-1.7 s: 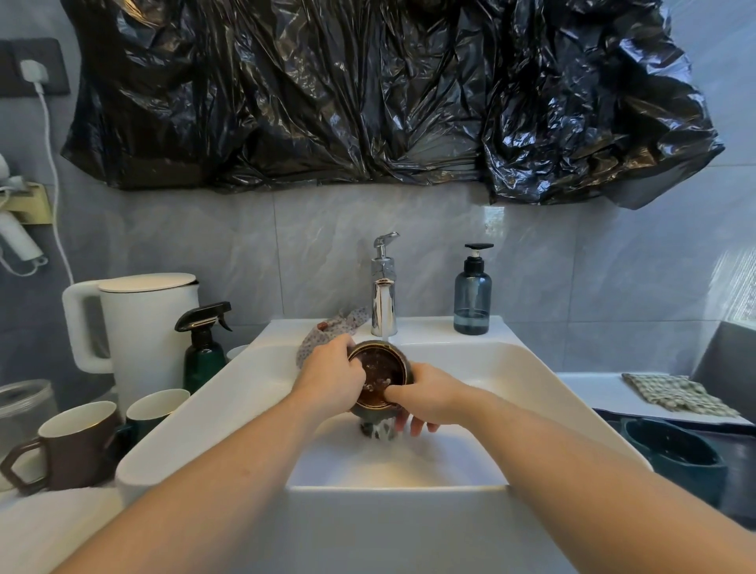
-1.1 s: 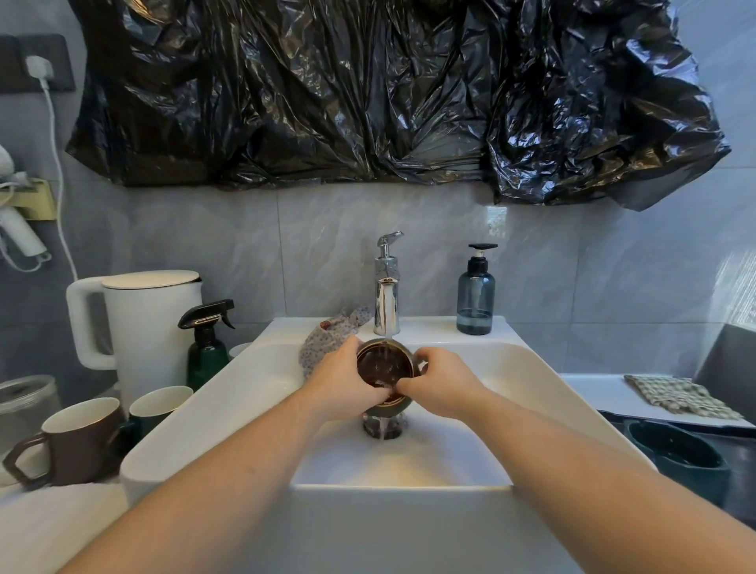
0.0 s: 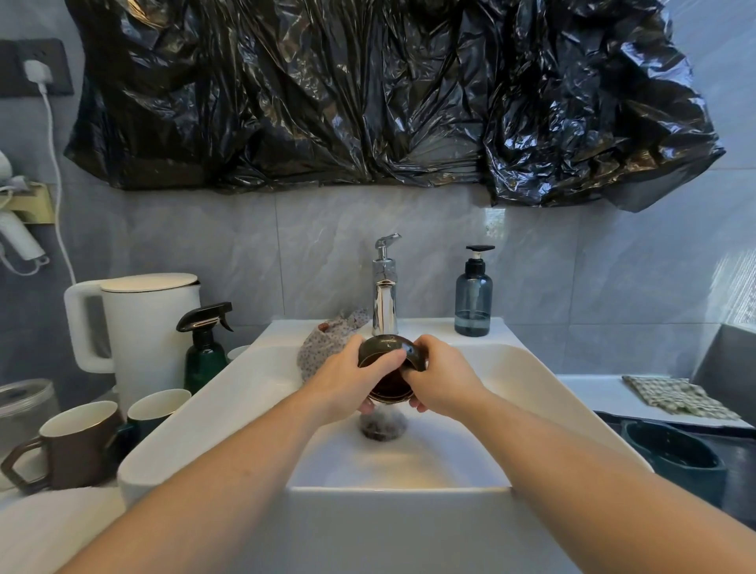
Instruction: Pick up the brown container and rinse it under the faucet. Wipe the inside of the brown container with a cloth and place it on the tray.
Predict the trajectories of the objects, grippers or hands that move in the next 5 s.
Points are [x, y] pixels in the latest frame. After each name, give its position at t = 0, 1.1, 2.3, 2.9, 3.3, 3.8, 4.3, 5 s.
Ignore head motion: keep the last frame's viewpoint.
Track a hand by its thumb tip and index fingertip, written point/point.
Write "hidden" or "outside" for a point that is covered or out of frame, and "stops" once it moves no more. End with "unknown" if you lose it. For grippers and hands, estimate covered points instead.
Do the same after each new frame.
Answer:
brown ceramic container: [390, 367] [382, 355] [383, 357] [390, 368] [389, 367] [398, 367] [380, 362] [380, 354]
left hand: [400, 350]/[382, 357] [385, 354]/[377, 337] [360, 338]/[371, 324] [374, 305]/[388, 293] [394, 256]/[397, 225] [386, 273]/[393, 249] [359, 361]/[358, 347] [359, 353]/[356, 331]
right hand: [406, 366]/[405, 357] [394, 376]/[385, 339] [397, 365]/[397, 349] [411, 353]/[405, 348] [408, 351]/[403, 348] [417, 350]/[412, 351] [392, 362]/[387, 343] [391, 373]/[389, 347]

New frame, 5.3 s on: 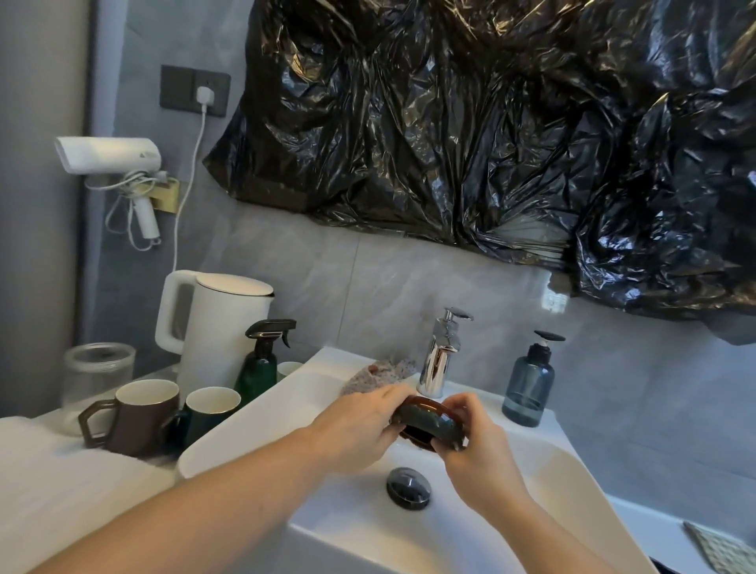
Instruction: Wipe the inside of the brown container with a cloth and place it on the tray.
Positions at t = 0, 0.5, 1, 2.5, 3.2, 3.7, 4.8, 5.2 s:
brown ceramic container: [429, 423] [357, 356] [342, 354] [427, 418] [423, 414] [425, 406] stops
gray cleaning cloth: [377, 379] [377, 379] [356, 404] [452, 443] [451, 395] [436, 407] [430, 417] [442, 406]
left hand: [404, 420]/[420, 394] [339, 354]/[336, 350] [325, 349]/[318, 345] [432, 387]/[421, 404] [430, 380]/[425, 407] [418, 371]/[412, 395] [421, 364]/[413, 386] [421, 364]/[418, 389]
right hand: [439, 445]/[441, 411] [388, 431]/[406, 375] [364, 393]/[364, 377] [446, 402]/[432, 402] [438, 419]/[420, 388] [443, 424]/[411, 412] [438, 425]/[412, 418] [435, 437]/[400, 393]

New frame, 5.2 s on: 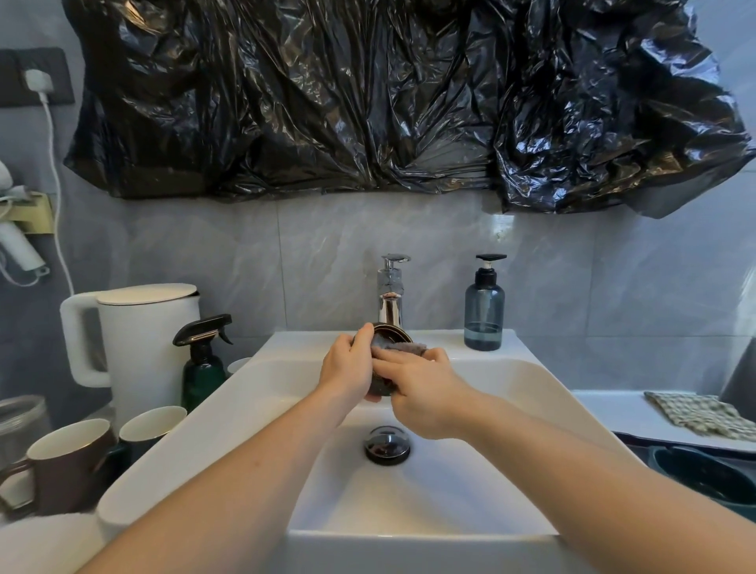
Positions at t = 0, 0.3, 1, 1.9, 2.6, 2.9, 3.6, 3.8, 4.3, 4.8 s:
brown ceramic container: [384, 357] [385, 351] [382, 349] [379, 363] [366, 356] [364, 357] [375, 355] [372, 355] [377, 373] [374, 369]
gray cleaning cloth: [393, 355] [390, 345] [380, 348] [400, 421] [416, 362] [396, 368] [403, 378] [405, 397] [416, 404] [394, 342]
left hand: [368, 320]/[374, 346] [369, 317]/[367, 341] [359, 315]/[363, 337] [368, 332]/[369, 357] [363, 333]/[353, 337] [363, 332]/[352, 336] [367, 327]/[362, 333] [362, 326]/[358, 335] [366, 354]/[376, 343] [354, 348]/[365, 340]
right hand: [398, 388]/[352, 355] [385, 385]/[378, 351] [372, 383]/[354, 370] [358, 402]/[366, 389] [411, 330]/[400, 317] [392, 339]/[373, 315] [395, 324]/[382, 304] [402, 329]/[381, 324] [396, 351]/[374, 328] [390, 345]/[376, 316]

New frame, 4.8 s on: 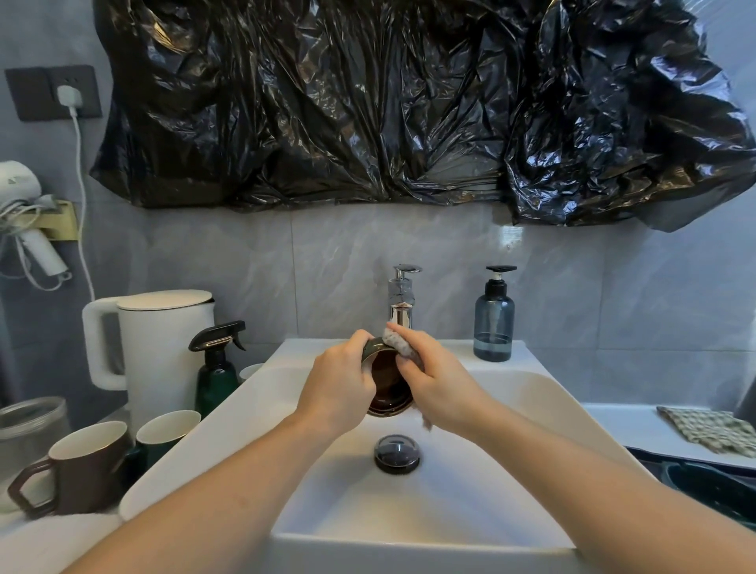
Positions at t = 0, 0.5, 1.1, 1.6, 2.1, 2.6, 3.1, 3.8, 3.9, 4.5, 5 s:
brown ceramic container: [385, 378] [383, 376] [383, 365] [374, 393] [369, 389] [370, 381] [374, 391] [368, 386] [366, 379] [370, 383] [365, 376]
gray cleaning cloth: [405, 352] [398, 348] [417, 417] [384, 360] [364, 360] [404, 409] [416, 425] [360, 360] [400, 396] [399, 417] [411, 422]
left hand: [365, 356]/[376, 349] [363, 357]/[374, 347] [359, 346]/[368, 341] [362, 374]/[364, 368] [354, 370]/[355, 363] [352, 368]/[357, 355] [366, 380]/[364, 369] [351, 377]/[354, 360] [352, 371]/[348, 364] [355, 373]/[356, 358] [359, 369]/[361, 351]
right hand: [401, 355]/[388, 325] [399, 357]/[381, 331] [403, 347]/[391, 337] [382, 366]/[363, 349] [374, 355]/[353, 337] [386, 339]/[366, 341] [385, 349]/[368, 346] [376, 349]/[352, 343] [385, 338]/[363, 336] [383, 341]/[364, 343] [392, 332]/[376, 352]

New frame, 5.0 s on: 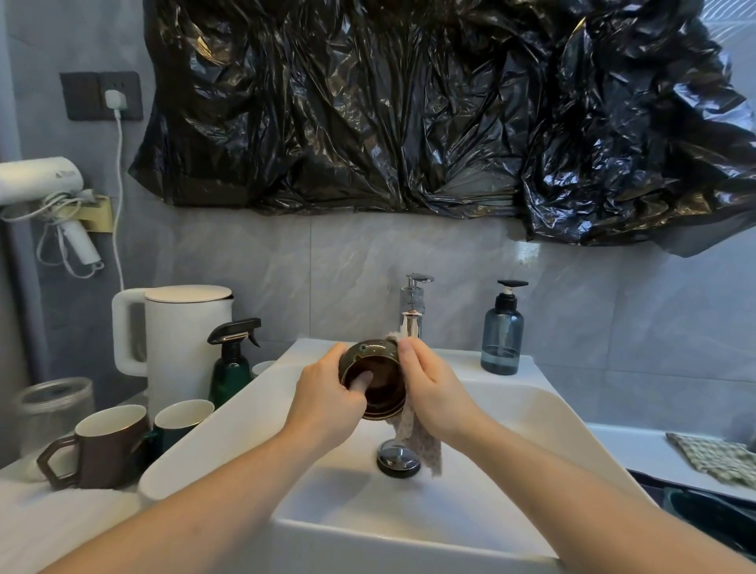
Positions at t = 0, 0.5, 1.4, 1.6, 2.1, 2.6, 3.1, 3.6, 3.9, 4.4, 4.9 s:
brown ceramic container: [372, 379] [374, 365] [379, 371] [378, 372] [378, 363] [379, 381] [382, 380] [377, 372] [378, 371] [380, 390] [381, 387]
gray cleaning cloth: [413, 426] [411, 409] [403, 407] [388, 335] [406, 402] [390, 344] [406, 416] [391, 340] [409, 423] [389, 353] [387, 349]
left hand: [367, 372]/[370, 355] [363, 361]/[360, 352] [371, 367]/[370, 358] [369, 367]/[370, 357] [368, 361]/[368, 354] [376, 383]/[381, 362] [369, 381]/[374, 363] [369, 373]/[365, 362] [373, 372]/[370, 354] [380, 392]/[382, 367] [376, 391]/[381, 363]
right hand: [401, 339]/[384, 356] [407, 334]/[388, 349] [395, 339]/[379, 333] [393, 336]/[377, 332] [409, 332]/[387, 336] [390, 345]/[377, 341] [395, 344]/[380, 341] [392, 348]/[378, 334] [409, 342]/[393, 355] [390, 352]/[377, 340] [391, 350]/[375, 343]

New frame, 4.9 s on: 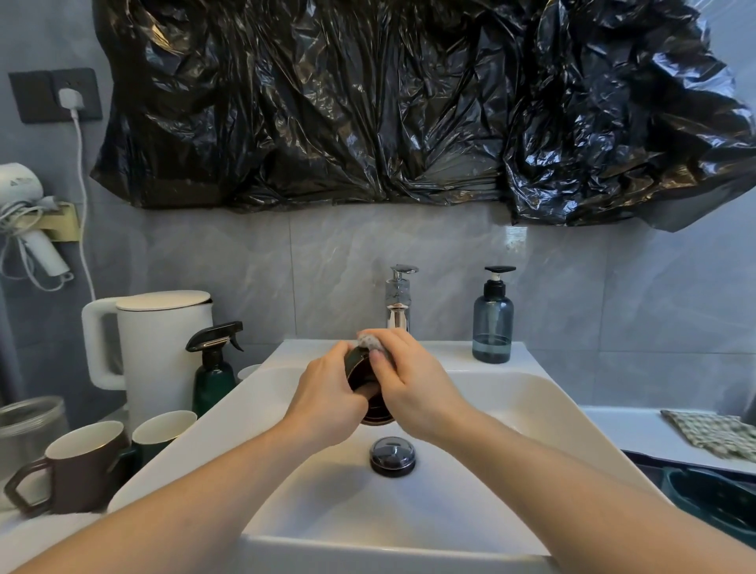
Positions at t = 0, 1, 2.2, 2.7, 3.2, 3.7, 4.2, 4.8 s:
brown ceramic container: [370, 385] [363, 371] [370, 373] [354, 363] [361, 368] [356, 354] [372, 385] [363, 369]
gray cleaning cloth: [372, 346] [405, 418] [410, 417] [399, 432] [399, 426] [394, 427] [410, 422] [385, 341]
left hand: [365, 389]/[368, 360] [356, 366]/[359, 355] [372, 372]/[369, 352] [358, 363]/[349, 343] [364, 369]/[358, 350] [354, 355]/[344, 343] [366, 367]/[367, 359] [369, 378]/[365, 352]
right hand: [376, 346]/[360, 340] [390, 334]/[374, 335] [394, 331]/[375, 336] [391, 338]/[371, 347] [390, 337]/[372, 344] [392, 340]/[375, 346] [386, 335]/[373, 326] [380, 336]/[365, 328]

